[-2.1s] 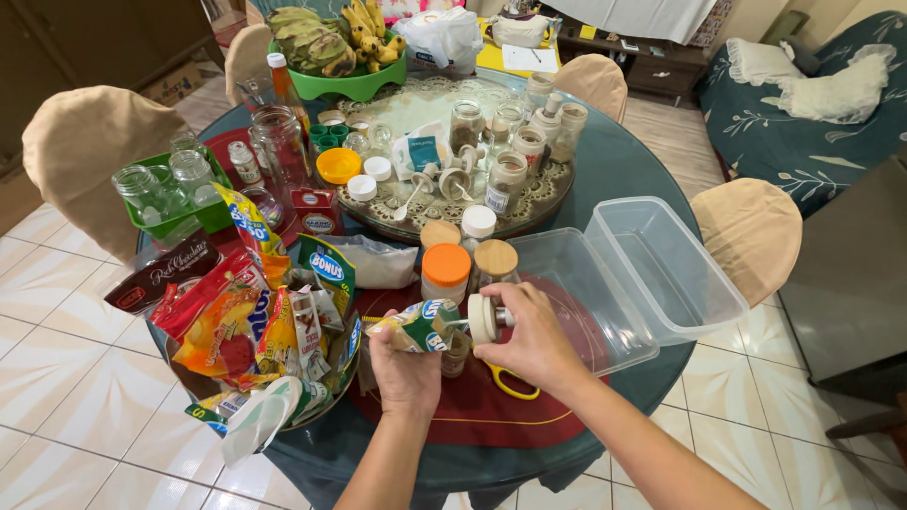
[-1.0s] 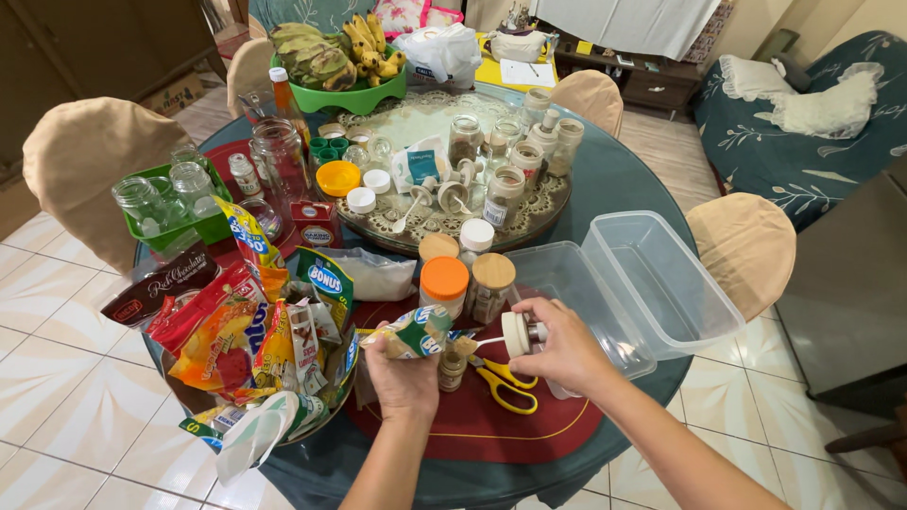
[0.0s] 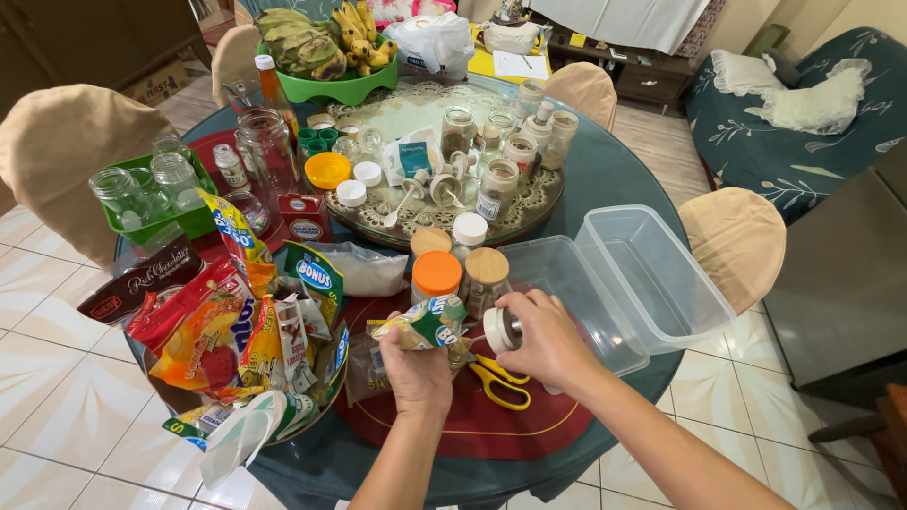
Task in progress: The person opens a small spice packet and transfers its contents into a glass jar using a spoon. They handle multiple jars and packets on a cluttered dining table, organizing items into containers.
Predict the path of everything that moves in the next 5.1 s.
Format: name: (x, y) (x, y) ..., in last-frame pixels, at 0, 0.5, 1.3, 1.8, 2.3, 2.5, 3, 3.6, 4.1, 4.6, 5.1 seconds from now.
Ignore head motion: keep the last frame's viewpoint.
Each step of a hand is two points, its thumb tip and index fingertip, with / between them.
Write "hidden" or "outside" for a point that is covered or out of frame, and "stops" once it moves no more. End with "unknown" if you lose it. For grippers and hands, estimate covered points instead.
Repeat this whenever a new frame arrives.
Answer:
small green and yellow Bonus spice packet: (425, 326) (422, 326) (418, 327) (418, 331) (407, 331) (405, 332) (402, 334) (407, 347) (401, 341) (406, 335) (409, 335)
cream jar lid with attached spoon: (499, 330) (473, 338) (485, 329) (488, 336) (486, 338) (487, 343) (475, 325) (462, 338) (499, 327) (494, 336) (461, 346)
left hand: (390, 326)/(398, 311) (387, 328)/(395, 311) (380, 331)/(389, 314) (381, 333)/(388, 317) (371, 334)/(380, 317) (369, 333)/(382, 316) (367, 329)/(382, 313) (367, 334)/(386, 316) (357, 339)/(374, 321) (360, 343)/(379, 322) (366, 341)/(381, 319)
right hand: (501, 361)/(500, 305) (491, 360)/(464, 319) (511, 356)/(481, 313) (495, 368)/(488, 318) (493, 370)/(483, 319) (496, 373)/(484, 321) (482, 358)/(476, 301) (461, 376)/(461, 310) (491, 361)/(498, 304) (500, 366)/(493, 305) (478, 362)/(457, 347)

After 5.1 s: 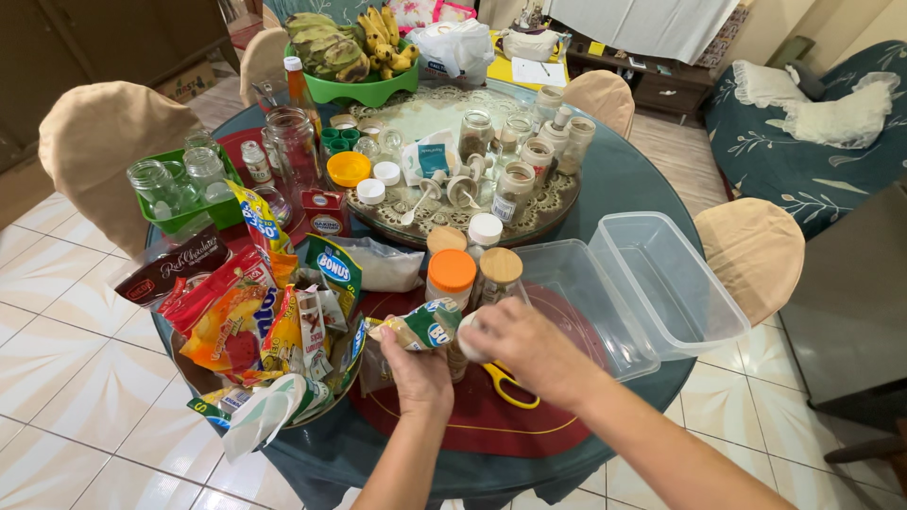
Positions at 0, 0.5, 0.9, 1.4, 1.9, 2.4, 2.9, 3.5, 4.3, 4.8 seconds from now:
cream jar lid with attached spoon: (472, 337) (476, 320) (471, 325) (495, 326) (495, 325) (520, 318) (512, 331) (498, 331) (477, 340) (534, 300)
right hand: (487, 353)/(468, 338) (497, 348)/(473, 301) (470, 361)/(474, 300) (491, 359)/(498, 300) (494, 356)/(497, 299) (513, 351)/(520, 294) (510, 363)/(515, 309) (500, 361)/(500, 307) (493, 359)/(470, 338) (526, 334)/(529, 273)

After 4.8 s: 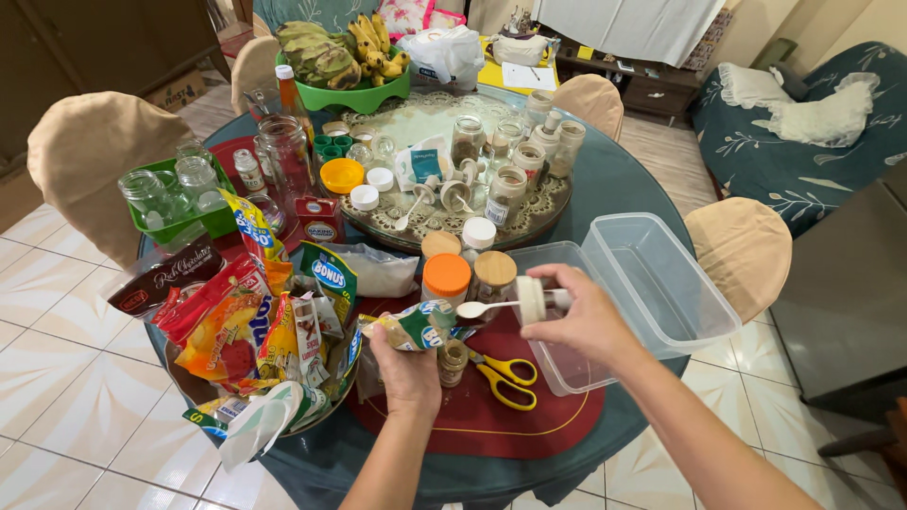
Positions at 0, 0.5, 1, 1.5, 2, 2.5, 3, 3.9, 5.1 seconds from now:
cream jar lid with attached spoon: (530, 302) (470, 329) (493, 321) (505, 316) (521, 328) (502, 332) (471, 341) (467, 314) (493, 322)
left hand: (374, 327)/(391, 311) (390, 322)/(410, 307) (383, 325)/(404, 309) (379, 327)/(400, 311) (375, 335)/(393, 315) (388, 333)/(393, 319) (383, 333)/(399, 312) stops
right hand: (523, 335)/(524, 274) (477, 365)/(469, 305) (488, 357)/(493, 297) (501, 350)/(505, 295) (519, 361)/(522, 305) (505, 362)/(503, 307) (489, 356)/(464, 336) (490, 342)/(464, 295) (492, 353)/(494, 296)

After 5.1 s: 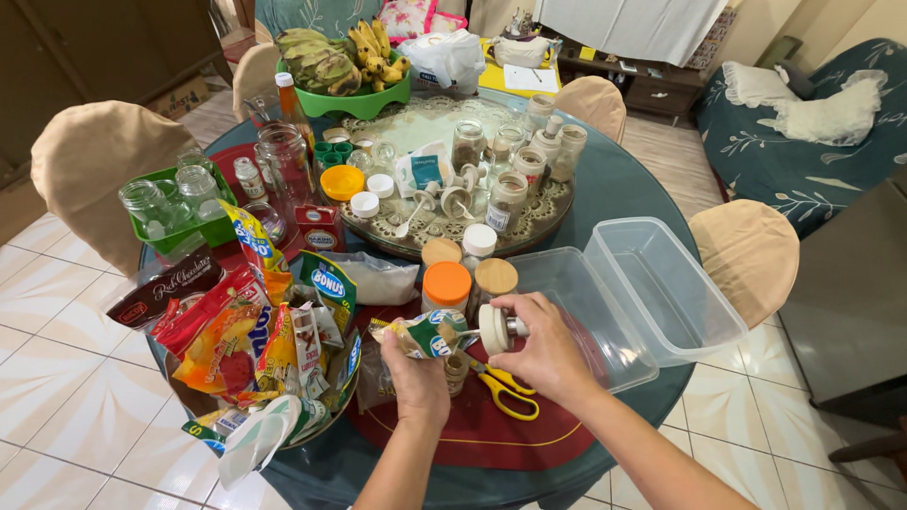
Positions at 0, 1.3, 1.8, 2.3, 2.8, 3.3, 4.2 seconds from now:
cream jar lid with attached spoon: (493, 330) (479, 350) (475, 350) (509, 344) (502, 345) (506, 344) (487, 336)
right hand: (492, 361)/(494, 304) (494, 379)/(473, 330) (500, 367)/(470, 345) (507, 374)/(515, 321) (505, 376)/(506, 324) (508, 375)/(506, 321) (481, 373)/(488, 309)

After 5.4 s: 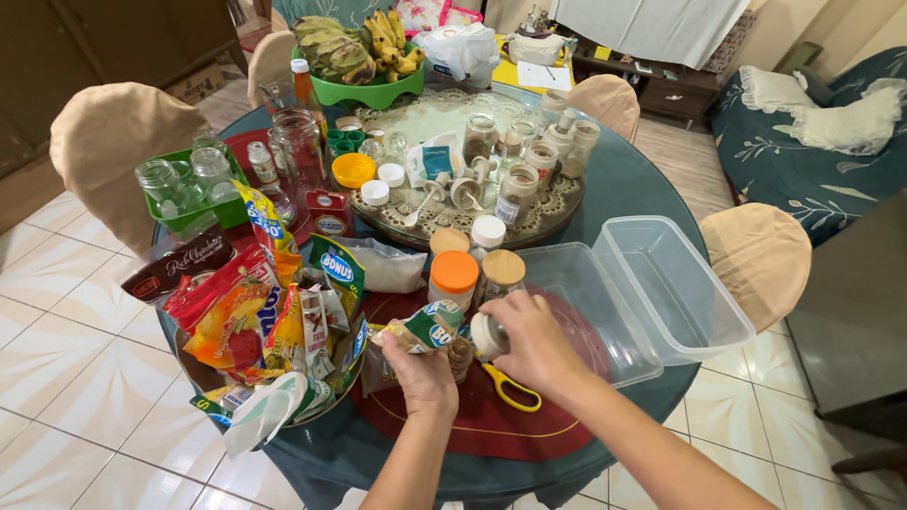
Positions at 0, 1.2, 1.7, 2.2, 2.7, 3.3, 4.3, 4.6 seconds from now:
cream jar lid with attached spoon: (486, 336) (473, 329) (494, 323) (524, 318) (515, 330) (472, 344) (469, 324) (484, 321)
left hand: (381, 335)/(399, 315) (395, 324)/(412, 306) (387, 329)/(408, 312) (381, 331)/(400, 313) (382, 332)/(403, 312) (384, 331)/(407, 311) (395, 316)/(417, 299) (392, 320)/(417, 304)
right hand: (499, 362)/(484, 311) (478, 364)/(473, 304) (487, 360)/(495, 300) (515, 351)/(521, 294) (517, 362)/(517, 306) (490, 360)/(466, 340) (483, 350)/(467, 301) (476, 357)/(487, 296)

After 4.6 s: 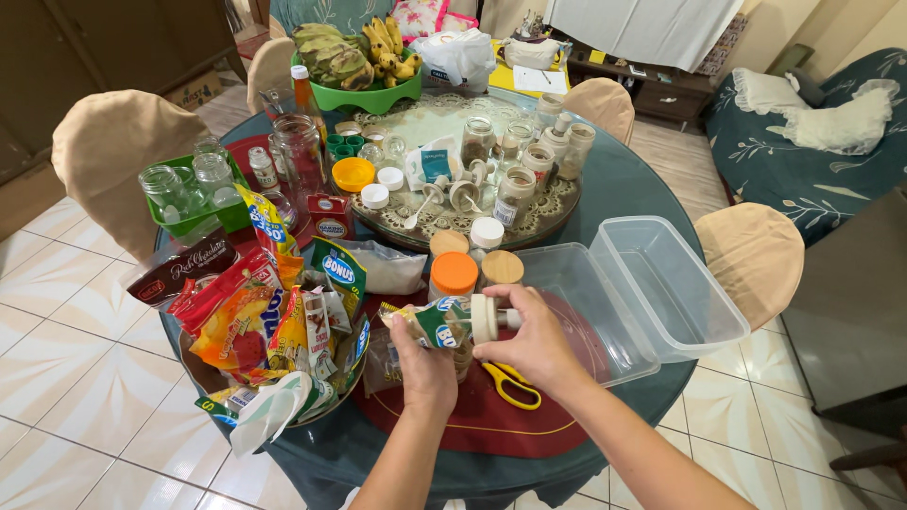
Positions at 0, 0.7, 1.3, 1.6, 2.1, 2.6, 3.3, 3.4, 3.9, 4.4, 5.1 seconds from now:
cream jar lid with attached spoon: (483, 319) (522, 316) (515, 332) (495, 334) (473, 341) (509, 334) (548, 307) (542, 304) (529, 344) (509, 361) (488, 358)
left hand: (391, 319)/(417, 303) (380, 327)/(395, 312) (383, 328)/(402, 311) (385, 329)/(399, 311) (384, 326)/(407, 307) (385, 323)/(399, 309) (382, 314)/(402, 297) (385, 312)/(397, 296) (380, 333)/(394, 320) (381, 336)/(402, 322) (383, 333)/(405, 318)
right hand: (476, 354)/(486, 294) (512, 347)/(519, 294) (514, 363)/(517, 309) (501, 361)/(494, 309) (490, 359)/(471, 343) (511, 365)/(514, 312) (536, 340)/(550, 281) (532, 339)/(546, 278) (511, 360)/(537, 330) (487, 367)/(521, 349) (477, 378)/(496, 325)

